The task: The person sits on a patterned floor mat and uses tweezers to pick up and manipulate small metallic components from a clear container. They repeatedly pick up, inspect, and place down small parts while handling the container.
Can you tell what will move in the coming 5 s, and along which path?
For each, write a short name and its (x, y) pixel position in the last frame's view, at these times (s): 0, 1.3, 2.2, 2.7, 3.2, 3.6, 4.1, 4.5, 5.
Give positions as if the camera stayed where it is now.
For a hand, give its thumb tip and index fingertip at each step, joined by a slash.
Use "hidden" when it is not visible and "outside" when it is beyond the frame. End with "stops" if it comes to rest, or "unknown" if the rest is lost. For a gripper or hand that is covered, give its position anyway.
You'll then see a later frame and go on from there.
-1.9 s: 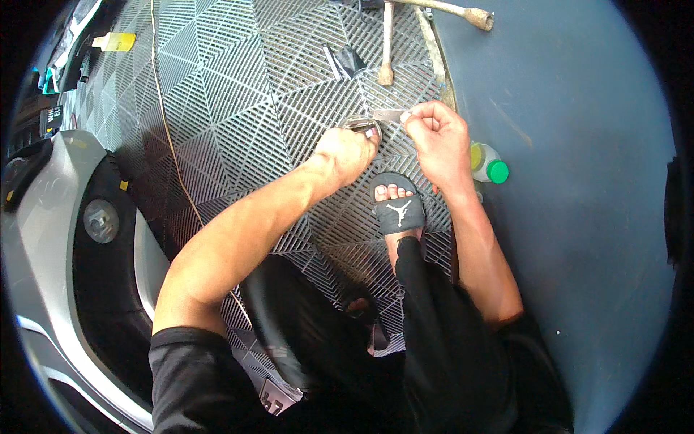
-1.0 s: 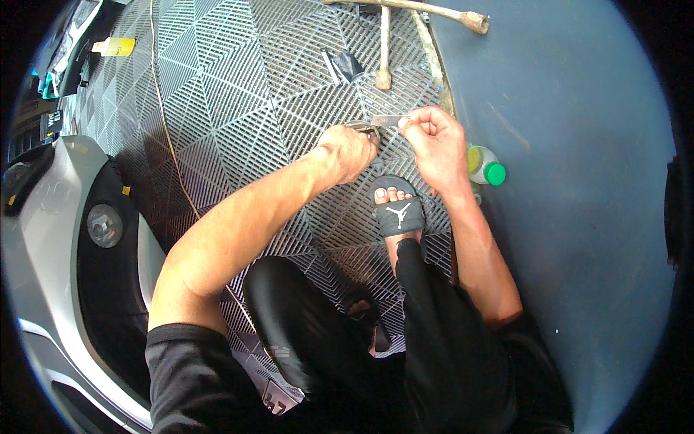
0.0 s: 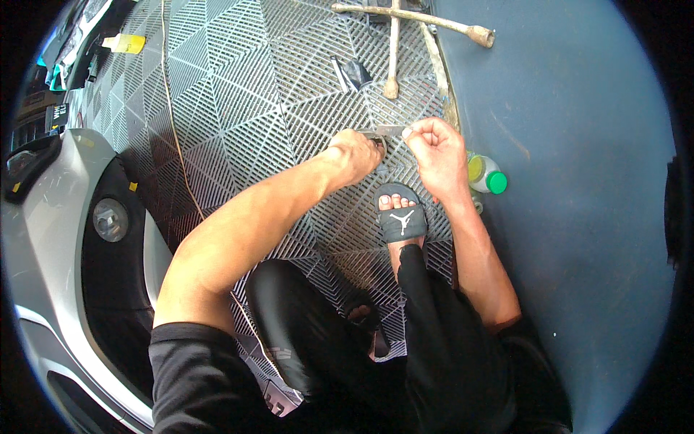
flat silver metal blade: (391, 131) (390, 131) (415, 109) (429, 94) (430, 93) (426, 99) (430, 99) (392, 128) (378, 149)
orange plastic pry tool: (436, 200) hidden (419, 180) (419, 163) (413, 170) (418, 168) (424, 166) (431, 197) hidden
small white paper-like piece: hidden hidden (380, 147) (417, 156) (421, 161) (420, 167) (319, 140) (327, 153) (325, 145)
left hand: (361, 165)/(369, 153) (353, 168)/(359, 162) (382, 140)/(381, 132) (413, 154)/(406, 147) (416, 159)/(408, 149) (414, 164)/(406, 159) (313, 138)/(308, 138) (323, 152)/(319, 143) (322, 149)/(315, 142)
right hand: (407, 132)/(408, 136) (406, 133)/(408, 137) (429, 116)/(427, 116) (449, 105)/(446, 104) (450, 104)/(446, 103) (447, 106)/(446, 107) (450, 108)/(447, 108) (405, 125)/(408, 125) (391, 152)/(393, 149)

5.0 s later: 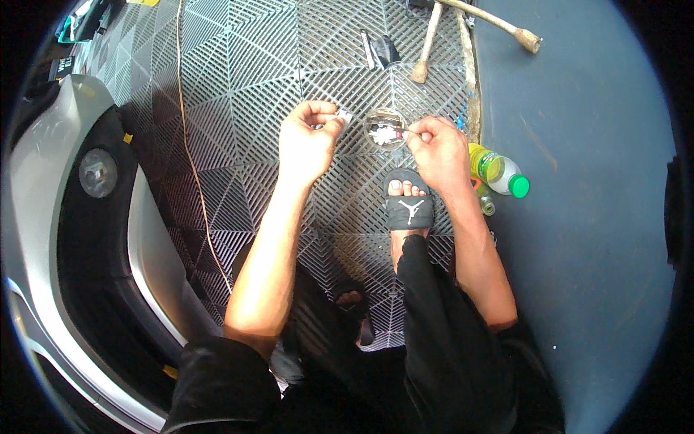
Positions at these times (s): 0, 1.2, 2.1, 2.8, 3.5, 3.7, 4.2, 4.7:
flat silver metal blade: (398, 131) (388, 131) (412, 115) (414, 111) stops
orange plastic pry tool: hidden (476, 180) (433, 181) stops
small white paper-like piece: (344, 117) (346, 122) (370, 126) hidden hidden hidden hidden hidden
left hand: (341, 121)/(333, 113) (343, 127)/(335, 117) (368, 131)/(361, 121) (359, 114)/(359, 111) (384, 158)/(386, 148) (384, 159)/(381, 150) (388, 158)/(387, 149) (389, 155)/(391, 140)
right hand: (412, 136)/(413, 134) (405, 135)/(406, 135) (420, 122)/(422, 124) (428, 119)/(430, 120) (435, 119)/(437, 121) (436, 120)/(437, 122) (432, 121)/(435, 121) (429, 122)/(432, 124)

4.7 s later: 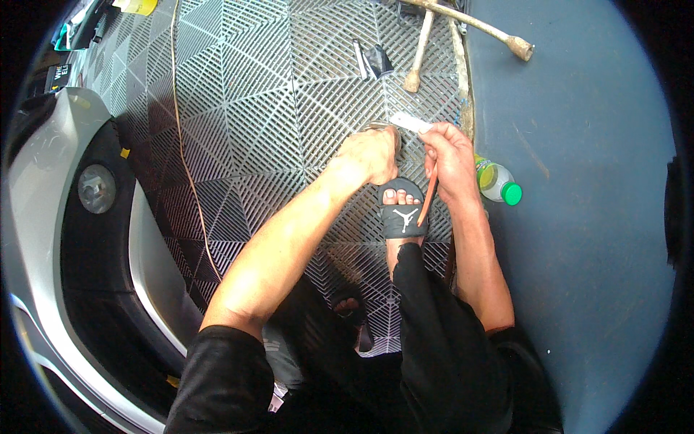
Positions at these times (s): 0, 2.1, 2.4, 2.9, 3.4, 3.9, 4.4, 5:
flat silver metal blade: (411, 123) (411, 123) (403, 102) (420, 79) (399, 114) (417, 120) (385, 145) (377, 144)
orange plastic pry tool: (430, 190) (434, 190) (423, 171) (443, 147) (430, 174) (438, 193) (451, 189) (463, 185)
left hand: (383, 165)/(385, 149) (334, 131)/(333, 128) (331, 119)/(330, 120) (344, 123)/(347, 124) (284, 98)/(318, 104) (340, 131)/(347, 131) (371, 165)/(362, 130) (368, 162)/(367, 133)
right hand: (422, 132)/(425, 133) (426, 128)/(428, 129) (418, 108)/(420, 112) (443, 79)/(440, 83) (416, 113)/(417, 115) (434, 123)/(433, 126) (396, 148)/(400, 145) (388, 155)/(391, 150)

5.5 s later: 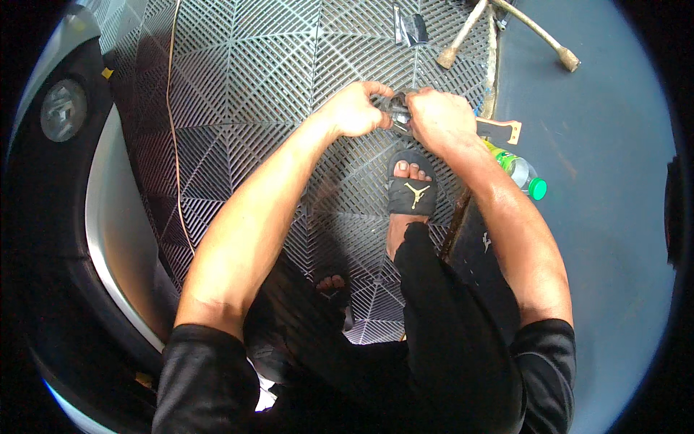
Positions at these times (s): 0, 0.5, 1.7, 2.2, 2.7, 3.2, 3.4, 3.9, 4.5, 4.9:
flat silver metal blade: (401, 112) (408, 113) (409, 111) (411, 116) (408, 116) (410, 118) (408, 118) (408, 111) (411, 107) (474, 76)
orange plastic pry tool: (490, 123) (501, 139) (498, 122) (501, 127) (496, 125) (501, 126) (500, 132) (499, 145) (497, 164) (496, 179)
left hand: (389, 125)/(387, 96) (391, 123)/(389, 96) (392, 121)/(390, 96) (394, 122)/(391, 95) (395, 121)/(392, 96) (395, 122)/(392, 94) (395, 121)/(391, 94) (391, 117)/(389, 94) (389, 86)/(382, 72) (413, 95)/(412, 81)
right hand: (419, 116)/(421, 113) (428, 125)/(431, 120) (427, 116)/(431, 114) (430, 120)/(431, 114) (425, 121)/(428, 118) (429, 121)/(427, 110) (423, 120)/(426, 111) (419, 112)/(427, 108) (427, 112)/(434, 103) (486, 87)/(483, 95)

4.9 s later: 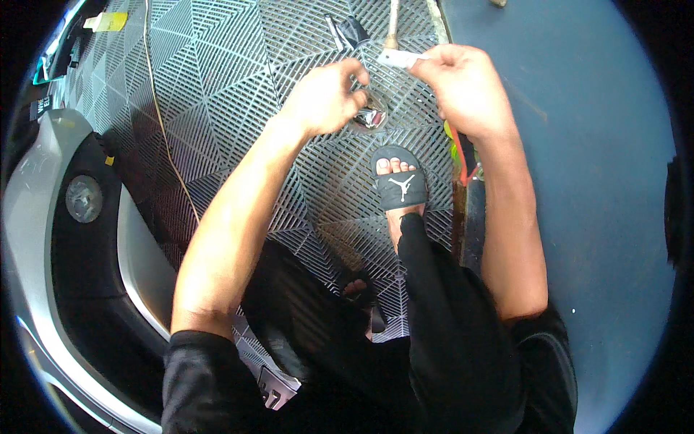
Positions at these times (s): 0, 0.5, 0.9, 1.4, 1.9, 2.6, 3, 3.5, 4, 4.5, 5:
flat silver metal blade: (400, 59) (429, 58) (424, 63) (426, 62) (426, 61) (388, 105) (377, 117) hidden hidden hidden hidden
orange plastic pry tool: (459, 151) (467, 157) (463, 157) (463, 156) (461, 155) (441, 180) (433, 177) (422, 172) (426, 176) (430, 179) (413, 170)
left hand: (361, 97)/(357, 84) (359, 124)/(351, 123) (360, 123)/(354, 122) (362, 126)/(356, 124) (360, 125)/(353, 124) (348, 105)/(346, 106) (335, 105)/(337, 105) (353, 101)/(358, 100) (341, 99)/(348, 97) (349, 98)/(357, 95) (356, 98)/(360, 96)
right hand: (413, 64)/(418, 72) (445, 71)/(438, 78) (441, 73)/(435, 79) (439, 73)/(437, 81) (440, 73)/(437, 80) (394, 109)/(398, 116) (386, 114)/(389, 113) (366, 113)/(369, 114) (379, 115)/(384, 113) (364, 109)/(370, 106) (367, 112)/(369, 115)

